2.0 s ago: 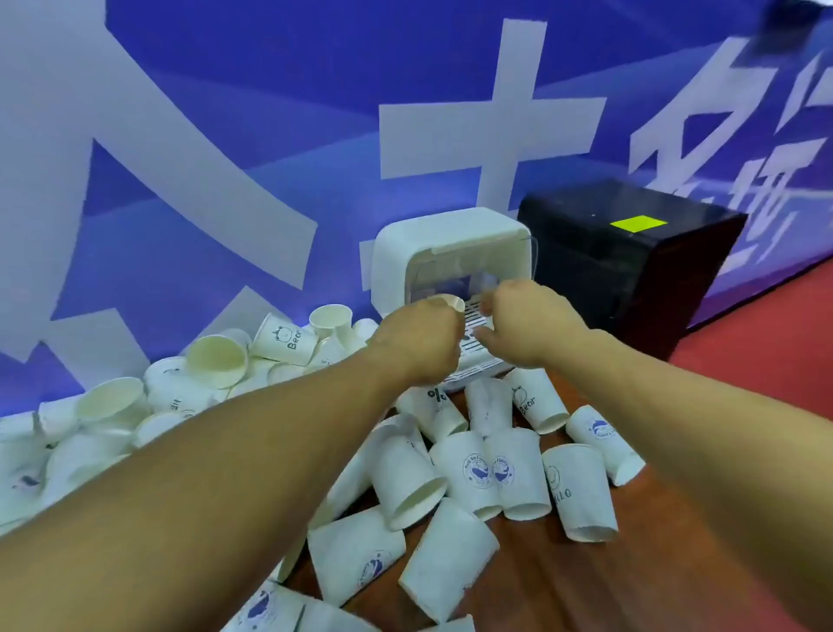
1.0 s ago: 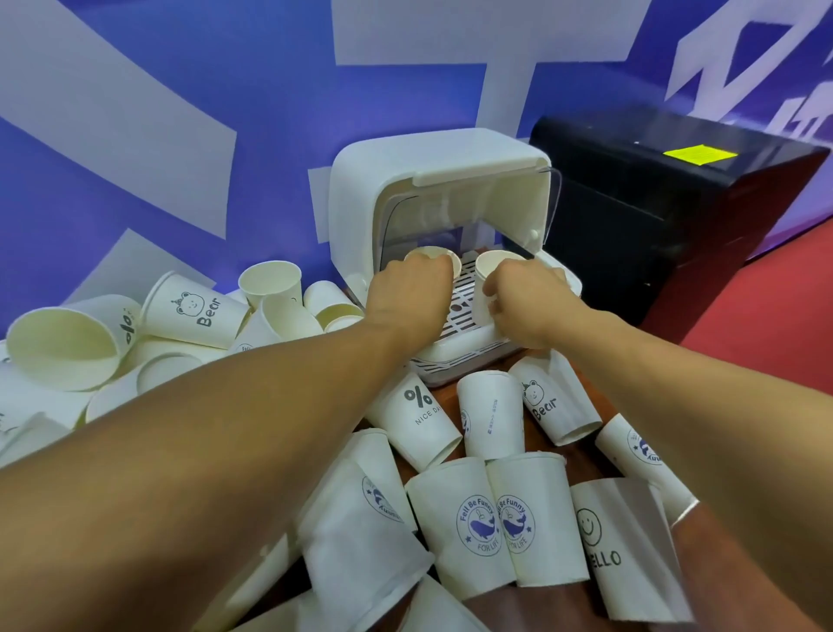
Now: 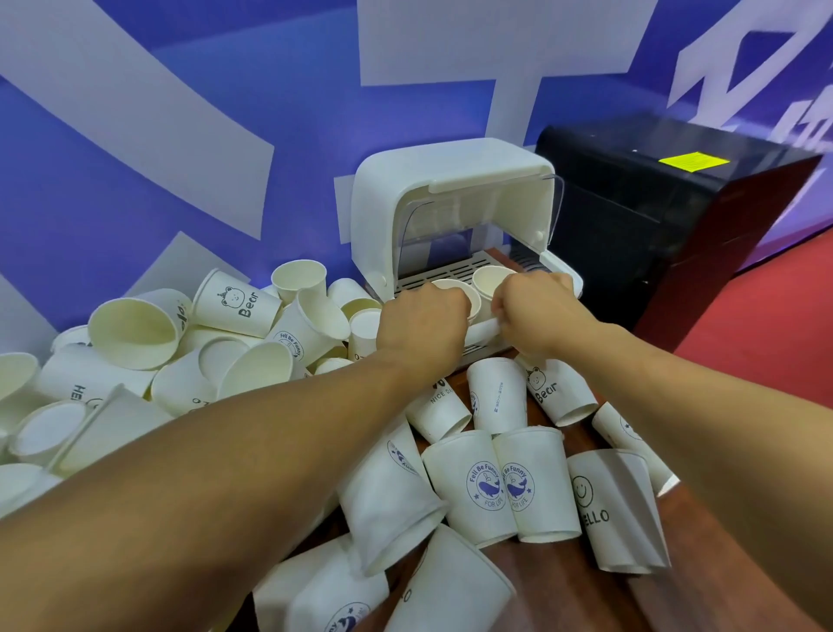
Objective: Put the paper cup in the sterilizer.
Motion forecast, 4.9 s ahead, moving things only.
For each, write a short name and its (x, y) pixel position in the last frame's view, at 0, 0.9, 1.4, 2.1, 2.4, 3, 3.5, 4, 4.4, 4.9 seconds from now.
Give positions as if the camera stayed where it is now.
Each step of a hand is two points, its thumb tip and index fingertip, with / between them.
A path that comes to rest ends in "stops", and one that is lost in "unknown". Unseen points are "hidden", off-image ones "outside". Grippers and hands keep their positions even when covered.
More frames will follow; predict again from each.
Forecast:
white paper cup: (491, 287) (500, 295) (506, 300) stops
white paper cup with blue logo: outside outside outside outside outside outside hidden (312, 232) (455, 249) (448, 264)
white paper cup with blue logo: outside outside outside outside outside outside outside (535, 194) (526, 230) (504, 254)
left hand: (460, 325)/(460, 304) (461, 310)/(446, 275) (183, 515)/(165, 437) unknown
right hand: (502, 315)/(499, 318) (472, 303)/(471, 290) (194, 503)/(210, 431) outside outside outside unknown

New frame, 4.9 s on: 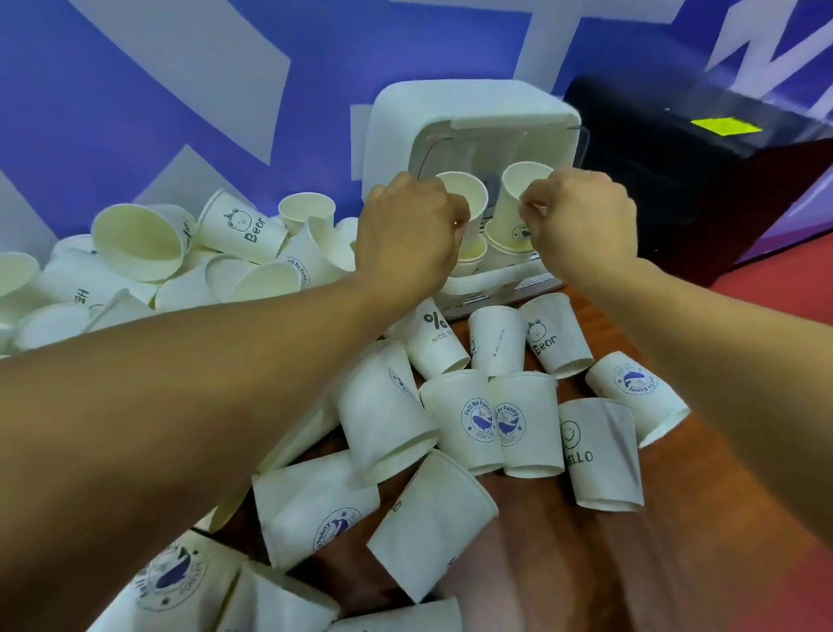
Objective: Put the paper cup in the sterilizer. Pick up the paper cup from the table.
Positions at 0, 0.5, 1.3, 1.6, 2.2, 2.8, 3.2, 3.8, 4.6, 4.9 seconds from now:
white paper cup with blue logo: (462, 206) (472, 246) (473, 245) (472, 247) (468, 248) stops
white paper cup with blue logo: (519, 205) (505, 234) (497, 234) (500, 236) (508, 239) (516, 241) stops
left hand: (461, 209)/(462, 206) (453, 239)/(462, 224) (451, 256)/(459, 236) (456, 258)/(465, 225) (307, 301)/(310, 246) unknown
right hand: (526, 199)/(527, 205) (535, 254)/(522, 262) (514, 254)/(501, 250) (519, 250)/(509, 229) (375, 248)/(374, 210) outside unknown

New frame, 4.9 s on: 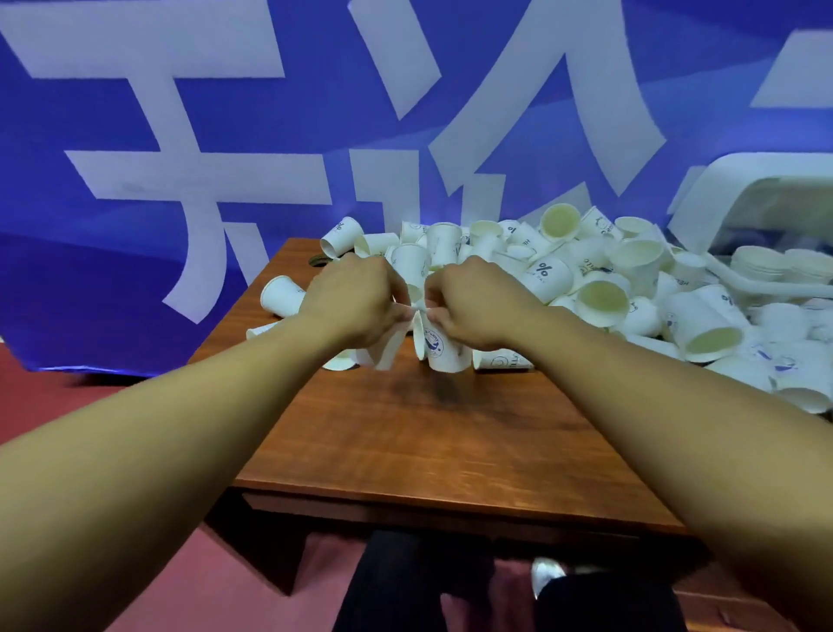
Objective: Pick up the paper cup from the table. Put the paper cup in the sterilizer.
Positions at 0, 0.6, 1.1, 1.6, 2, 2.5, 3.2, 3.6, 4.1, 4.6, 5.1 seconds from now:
white paper cup with blue logo: (385, 341) (696, 208) (813, 195) (786, 216) (782, 238) (777, 254) (765, 257) stops
white paper cup with blue logo: (445, 341) (759, 196) outside outside (827, 231) (806, 253) (814, 257) stops
white paper cup: (646, 314) (646, 314) (646, 314) (646, 314) (646, 314) (646, 314) (646, 314) (646, 314) (646, 314) (642, 309) (656, 253)
white paper cup: (703, 326) (703, 326) (703, 326) (703, 326) (703, 326) (703, 326) (703, 326) (703, 326) (703, 326) (696, 315) (726, 285)
left hand: (418, 305)/(407, 304) (703, 181)/(690, 190) (787, 194)/(802, 192) (784, 214)/(783, 211) (779, 234)/(775, 235) (754, 254)/(769, 249) (767, 239)/(766, 224) (702, 218)/(699, 206) (658, 293)/(650, 262) (665, 309)/(642, 279) (663, 248)/(663, 243)
right hand: (425, 308)/(433, 309) (767, 180)/(778, 190) outside outside outside (821, 264)/(806, 261) (816, 246)/(819, 234) (782, 224)/(779, 219) (720, 298)/(720, 293) (703, 327)/(705, 321) (766, 278)/(768, 269)

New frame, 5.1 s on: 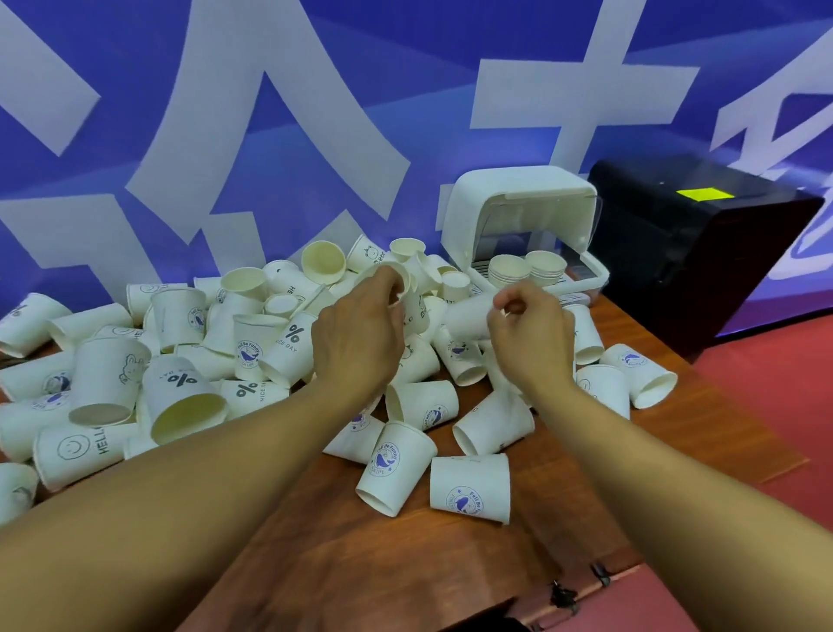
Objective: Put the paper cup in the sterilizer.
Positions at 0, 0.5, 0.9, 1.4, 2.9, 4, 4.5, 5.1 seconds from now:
white paper cup: (401, 297) (491, 216) (509, 223) (511, 247) (516, 267) hidden (511, 266) (511, 266)
white paper cup: (472, 317) (547, 224) (563, 221) (547, 246) (540, 261) stops
left hand: (396, 299)/(394, 293) (492, 228)/(488, 230) (510, 219)/(505, 220) (511, 243)/(508, 246) (501, 270)/(509, 263) (308, 238)/(298, 225) (313, 325)/(320, 301) (329, 306)/(320, 310)
right hand: (496, 311)/(495, 302) (553, 230)/(555, 217) (565, 226)/(565, 215) (551, 251)/(544, 243) (543, 276)/(532, 269) (380, 219)/(374, 204) (388, 293)/(379, 274) (411, 298)/(401, 294)

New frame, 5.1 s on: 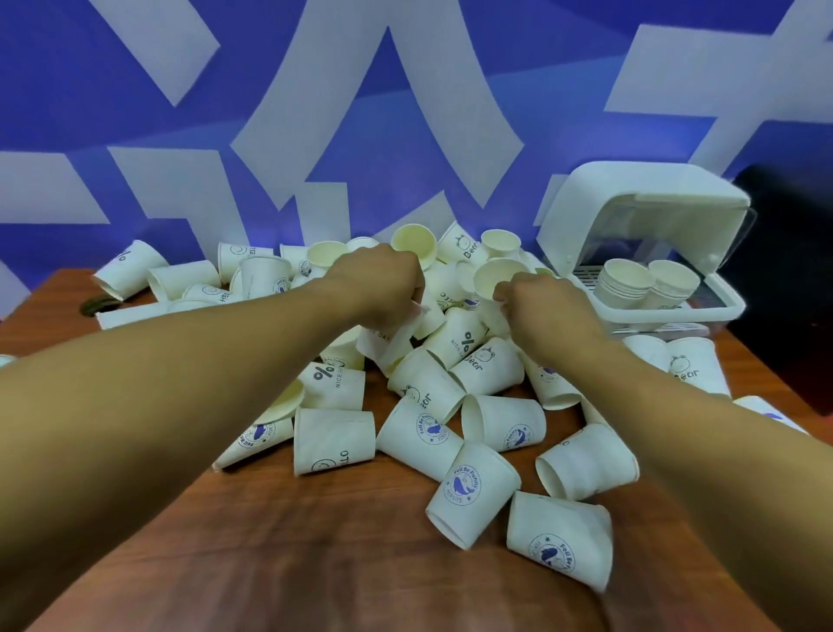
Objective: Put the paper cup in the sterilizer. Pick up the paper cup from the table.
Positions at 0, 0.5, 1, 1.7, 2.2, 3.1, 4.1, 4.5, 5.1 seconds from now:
white paper cup with percent sign: (393, 336) (541, 264) (675, 236) (662, 247) (647, 266) (626, 278) stops
white paper cup: (498, 289) (632, 257) (752, 235) (699, 249) (675, 270) hidden (674, 281) stops
white paper cup with percent sign: hidden hidden hidden hidden hidden hidden (255, 421) (255, 404) (178, 350)
left hand: (422, 302)/(412, 304) (543, 230)/(534, 233) (651, 223)/(656, 223) (658, 235)/(659, 234) (635, 257)/(639, 259) (616, 281)/(621, 269) (248, 393)/(281, 369) (238, 395)/(281, 382) (151, 363)/(151, 363)
right hand: (514, 305)/(501, 299) (634, 268)/(630, 258) (754, 242)/(758, 233) (704, 249)/(702, 242) (689, 277)/(675, 281) (655, 280)/(652, 263) (375, 379)/(367, 332) (377, 370)/(375, 334) (301, 343)/(304, 305)

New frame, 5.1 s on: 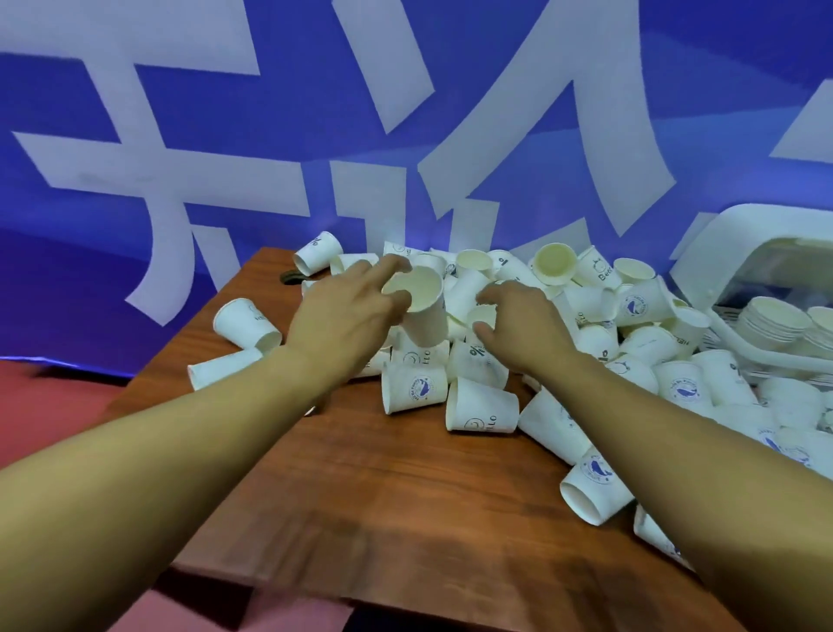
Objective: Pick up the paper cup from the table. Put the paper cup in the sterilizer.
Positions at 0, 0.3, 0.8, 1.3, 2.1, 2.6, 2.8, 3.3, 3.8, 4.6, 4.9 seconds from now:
white paper cup with percent sign: (419, 305) (330, 269) (304, 269) (478, 213) outside outside outside (818, 290) (803, 307) (813, 301) (813, 301)
white paper cup: (383, 302) (383, 302) (375, 310) (551, 223) outside outside outside outside outside outside outside
left hand: (383, 314)/(383, 314) (290, 288)/(307, 276) (282, 285)/(292, 269) (446, 228)/(448, 217) outside (819, 289)/(813, 290) (825, 289)/(816, 291) (796, 298)/(797, 303) (757, 315)/(786, 309) (760, 301)/(764, 289) (657, 279)/(651, 273)
right hand: (476, 322)/(478, 294) (387, 304)/(402, 272) (368, 314)/(383, 281) (559, 227)/(556, 228) outside outside outside outside (824, 327)/(818, 339) (799, 296)/(811, 282) (703, 292)/(708, 283)

